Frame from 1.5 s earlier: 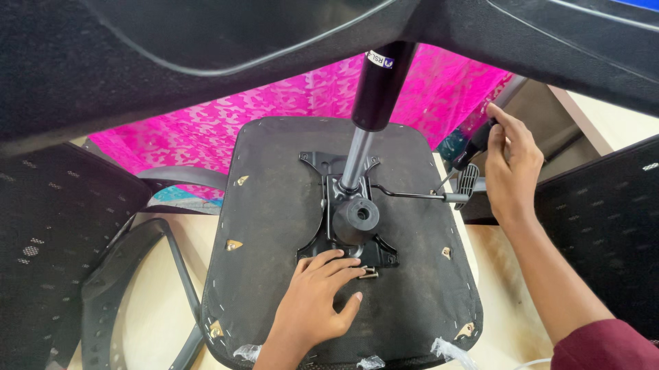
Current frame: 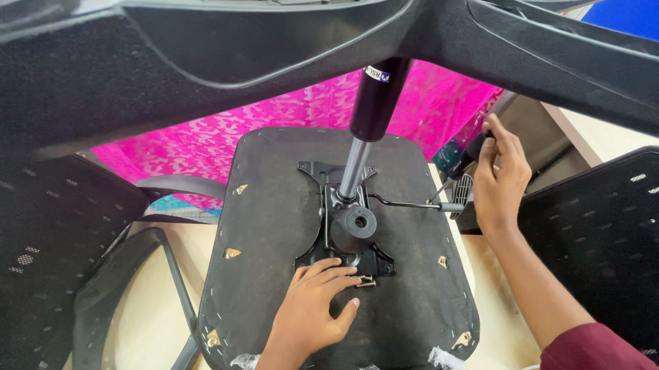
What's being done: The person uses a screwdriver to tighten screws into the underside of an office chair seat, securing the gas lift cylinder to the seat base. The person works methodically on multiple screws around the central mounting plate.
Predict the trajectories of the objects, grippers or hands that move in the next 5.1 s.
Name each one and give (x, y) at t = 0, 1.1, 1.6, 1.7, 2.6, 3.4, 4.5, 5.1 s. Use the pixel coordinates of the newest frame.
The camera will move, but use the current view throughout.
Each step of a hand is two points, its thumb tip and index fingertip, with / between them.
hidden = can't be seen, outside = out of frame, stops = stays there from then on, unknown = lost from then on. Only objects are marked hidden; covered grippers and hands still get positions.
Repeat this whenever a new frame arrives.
left hand: (356, 303)/(358, 281) (354, 301)/(357, 281) (355, 307)/(357, 266) (358, 307)/(359, 264) (364, 297)/(357, 261) (355, 296)/(349, 260) (354, 298)/(345, 257) (352, 297)/(343, 257)
right hand: (486, 138)/(489, 117) (482, 129)/(490, 107) (487, 130)/(486, 112) (484, 127)/(484, 109) (496, 131)/(497, 112) (475, 128)/(481, 115) (479, 130)/(485, 116) (480, 135)/(489, 113)

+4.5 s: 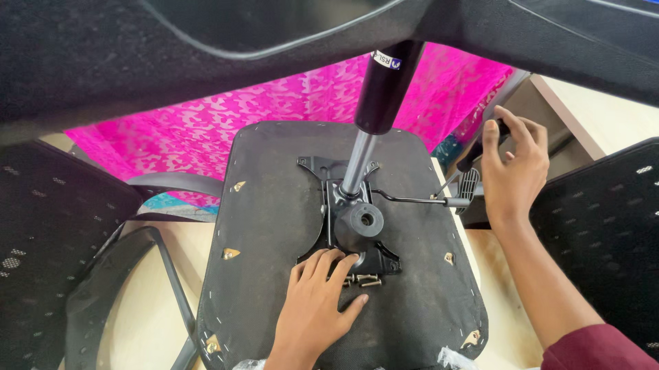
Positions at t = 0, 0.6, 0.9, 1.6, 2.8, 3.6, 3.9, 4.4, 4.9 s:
left hand: (364, 299)/(353, 257) (362, 298)/(352, 257) (362, 298)/(352, 256) (361, 298)/(353, 257) (361, 297)/(352, 256) (363, 297)/(354, 257) (365, 282)/(316, 232) stops
right hand: (491, 123)/(497, 109) (493, 128)/(501, 105) (483, 128)/(491, 114) (484, 125)/(492, 112) (492, 120)/(491, 102) (498, 118)/(501, 98) (497, 118)/(498, 99) (504, 125)/(515, 97) (504, 132)/(509, 107)

